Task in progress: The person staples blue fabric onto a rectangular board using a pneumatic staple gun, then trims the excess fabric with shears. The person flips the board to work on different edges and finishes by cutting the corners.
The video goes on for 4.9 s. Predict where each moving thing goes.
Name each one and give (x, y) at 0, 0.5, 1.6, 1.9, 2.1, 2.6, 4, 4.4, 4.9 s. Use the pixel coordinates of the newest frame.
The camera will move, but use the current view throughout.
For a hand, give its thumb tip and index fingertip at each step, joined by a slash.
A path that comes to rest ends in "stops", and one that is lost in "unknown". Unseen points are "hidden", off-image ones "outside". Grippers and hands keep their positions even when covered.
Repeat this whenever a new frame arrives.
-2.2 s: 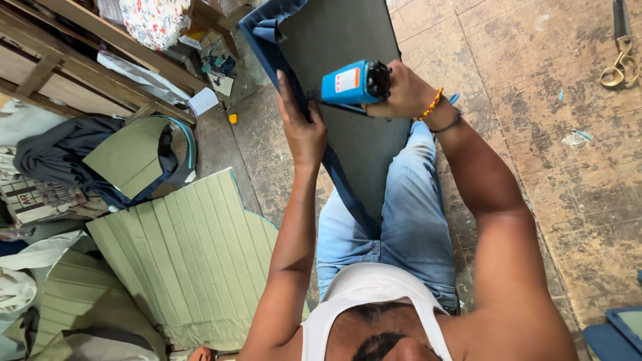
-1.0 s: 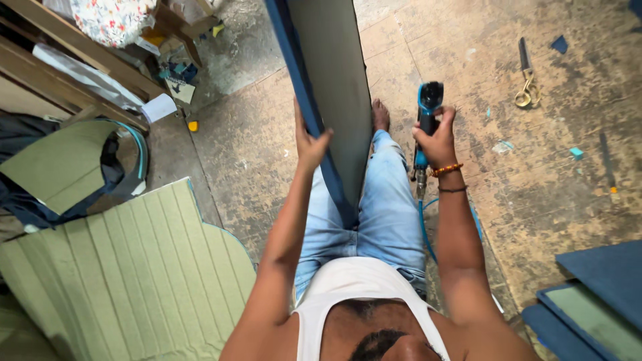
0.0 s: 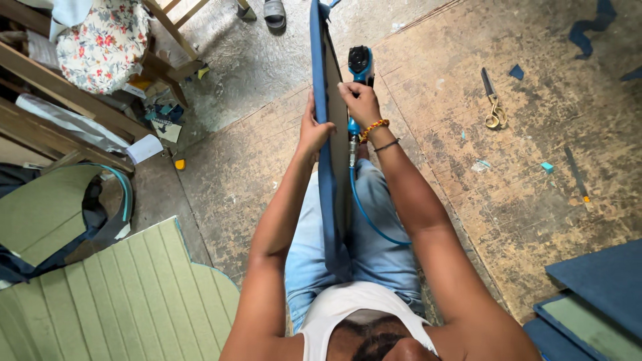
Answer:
rectangular board covered in blue fabric: (332, 130) (330, 117) (320, 118) (324, 126) (323, 118) (322, 121) (330, 143) stops
blue pneumatic staple gun: (359, 85) (354, 70) (333, 68) (338, 69) (336, 67) (334, 70) (345, 94) (341, 102) (362, 102)
left hand: (337, 125)/(315, 80) (343, 114)/(318, 72) (307, 50)/(304, 32) (335, 92)/(335, 63) (298, 65)/(297, 48) (330, 70)/(320, 40) (303, 108)/(302, 69) (301, 115)/(302, 69) (320, 100)/(308, 64)
right hand: (333, 75)/(330, 79) (327, 56)/(329, 69) (322, 55)/(320, 81) (326, 56)/(322, 84) (324, 54)/(321, 81) (322, 56)/(319, 78) (348, 110)/(345, 98) (346, 117)/(343, 104) (353, 118)/(370, 99)

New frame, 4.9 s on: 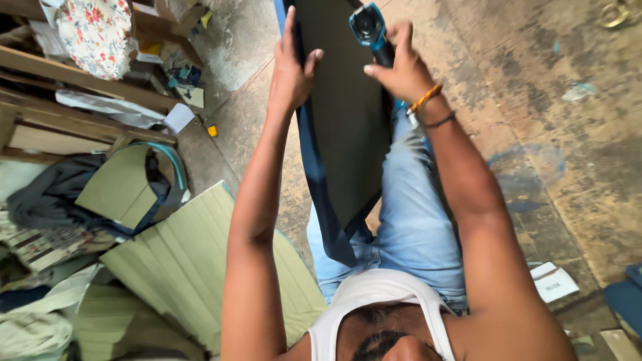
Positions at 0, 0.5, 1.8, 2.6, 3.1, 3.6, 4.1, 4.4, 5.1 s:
rectangular board covered in blue fabric: (341, 105) (342, 100) (309, 107) (320, 110) (332, 127) (334, 129) (336, 127) (336, 129) (330, 122)
blue pneumatic staple gun: (377, 42) (371, 97) (321, 85) (327, 87) (362, 97) (333, 83) (332, 70) (336, 93) (373, 93)
left hand: (318, 51)/(288, 4) (316, 110)/(331, 90) (271, 31)/outside (314, 94)/(297, 56) (298, 105)/(281, 69) (296, 107)/(279, 69) (296, 108)/(276, 70) (295, 116)/(277, 70) (320, 84)/(296, 50)
right hand: (367, 69)/(389, 34) (343, 94)/(347, 117) (300, 82)/(312, 108) (307, 99)/(314, 101) (370, 113)/(369, 79) (349, 103)/(345, 91) (349, 92)/(345, 79) (353, 112)/(348, 100) (346, 119)/(357, 111)

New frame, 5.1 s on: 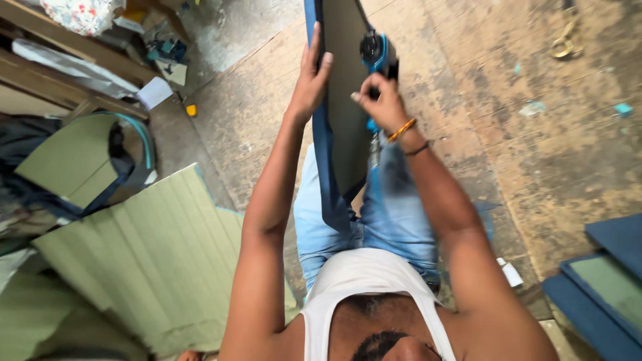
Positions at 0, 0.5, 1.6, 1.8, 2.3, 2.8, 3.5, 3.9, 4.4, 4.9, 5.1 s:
rectangular board covered in blue fabric: (339, 90) (337, 84) (333, 88) (342, 86) (336, 91) (332, 97) (334, 117) (330, 124) (329, 119) (331, 123) (334, 117)
blue pneumatic staple gun: (378, 70) (358, 101) (360, 86) (361, 86) (361, 87) (349, 94) (382, 105) (341, 103) (349, 120) (363, 104) (375, 115)
left hand: (335, 52)/(318, 16) (323, 108)/(329, 83) (325, 98)/(324, 66) (329, 62)/(329, 41) (327, 112)/(320, 76) (337, 93)/(322, 57) (308, 118)/(294, 82) (306, 121)/(290, 84) (314, 134)/(290, 86) (324, 124)/(294, 82) (308, 110)/(301, 84)
right hand: (351, 92)/(362, 86) (346, 88)/(334, 109) (346, 84)/(348, 109) (350, 87)/(348, 110) (350, 87)/(351, 111) (336, 97)/(340, 92) (390, 120)/(391, 95) (353, 120)/(355, 108) (361, 139)/(359, 129) (365, 129)/(374, 99) (357, 141)/(364, 134)

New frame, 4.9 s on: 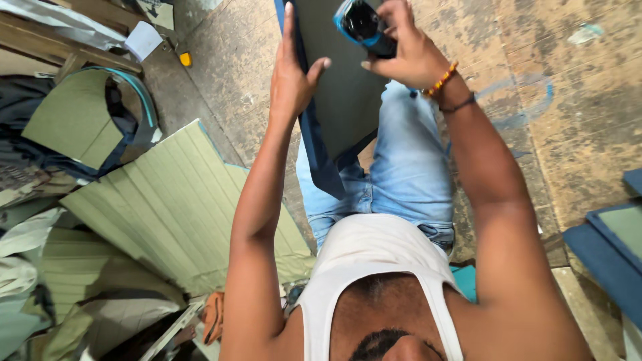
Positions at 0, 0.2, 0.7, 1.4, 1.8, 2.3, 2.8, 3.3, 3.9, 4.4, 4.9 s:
rectangular board covered in blue fabric: (333, 60) (337, 52) (349, 44) (344, 43) (339, 57) (340, 60) (338, 72) (332, 89) (331, 98) (332, 94) (344, 97)
blue pneumatic staple gun: (371, 32) (386, 47) (375, 66) (373, 59) (369, 58) (370, 60) (359, 62) (385, 83) (348, 94) (353, 114) (388, 85)
left hand: (325, 63)/(284, 7) (304, 45)/(294, 10) (337, 98)/(336, 62) (317, 46)/(324, 11) (320, 77)/(319, 37) (320, 74)/(318, 36) (342, 98)/(324, 66) (315, 109)/(293, 75) (312, 116)/(286, 81) (308, 127)/(285, 82) (324, 104)/(295, 73)
right hand: (374, 65)/(385, 25) (364, 82)/(373, 73) (361, 69)/(358, 89) (360, 63)/(362, 89) (356, 71)/(361, 85) (356, 76)/(360, 87) (340, 79)/(349, 92) (400, 105)/(396, 77) (364, 111)/(364, 94) (366, 130)/(361, 114) (378, 109)/(394, 79)

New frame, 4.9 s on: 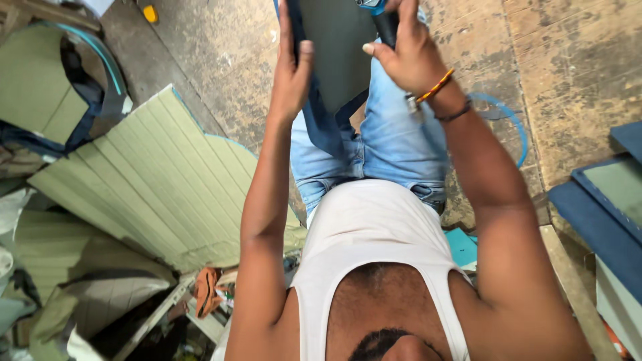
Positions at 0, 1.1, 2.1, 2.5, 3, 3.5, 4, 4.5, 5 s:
rectangular board covered in blue fabric: (333, 35) (325, 15) (306, 32) (314, 43) (315, 32) (330, 27) (332, 39) (334, 29) (334, 34)
blue pneumatic staple gun: (383, 16) (354, 36) (324, 28) (364, 38) (352, 50) (391, 26) (421, 83) (420, 98) (387, 91)
left hand: (311, 44)/(277, 5) (348, 99)/(309, 38) (307, 65)/(276, 48) (312, 71)/(277, 52) (313, 74)/(275, 54) (334, 62)/(293, 42) (350, 108)/(358, 87) (356, 121)/(367, 116) (350, 128)/(369, 118)
right hand: (372, 46)/(390, 8) (341, 51)/(340, 59) (324, 62)/(320, 43) (378, 65)/(370, 39) (368, 70)/(363, 55) (396, 58)/(403, 9) (394, 128)/(399, 113) (397, 140)/(399, 120) (366, 140)/(372, 100)

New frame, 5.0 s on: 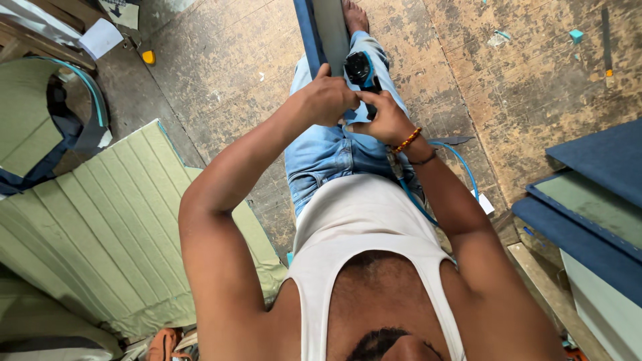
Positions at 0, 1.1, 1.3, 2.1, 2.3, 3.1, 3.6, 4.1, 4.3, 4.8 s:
rectangular board covered in blue fabric: (323, 38) (320, 35) (323, 36) (320, 41) (319, 45) (311, 49) (313, 49) (327, 32) (326, 33) (320, 39)
blue pneumatic staple gun: (367, 85) (369, 84) (372, 85) (376, 63) (395, 72) (376, 125) (362, 119) (408, 123) (402, 126) (392, 126)
left hand: (336, 121)/(352, 111) (342, 117)/(347, 105) (344, 115)/(350, 103) (341, 111)/(346, 96) (337, 112)/(339, 99) (322, 109)/(326, 95) (318, 98)/(327, 91) (319, 101)/(323, 86) (326, 107)/(327, 99) (330, 100)/(331, 94)
right hand: (351, 130)/(355, 95) (353, 124)/(357, 107) (355, 125)/(362, 111) (368, 98)/(368, 83) (393, 104)/(394, 81) (376, 128)/(369, 127) (358, 124)/(357, 125) (405, 128)/(403, 128) (398, 132)/(396, 133) (388, 132)/(385, 131)

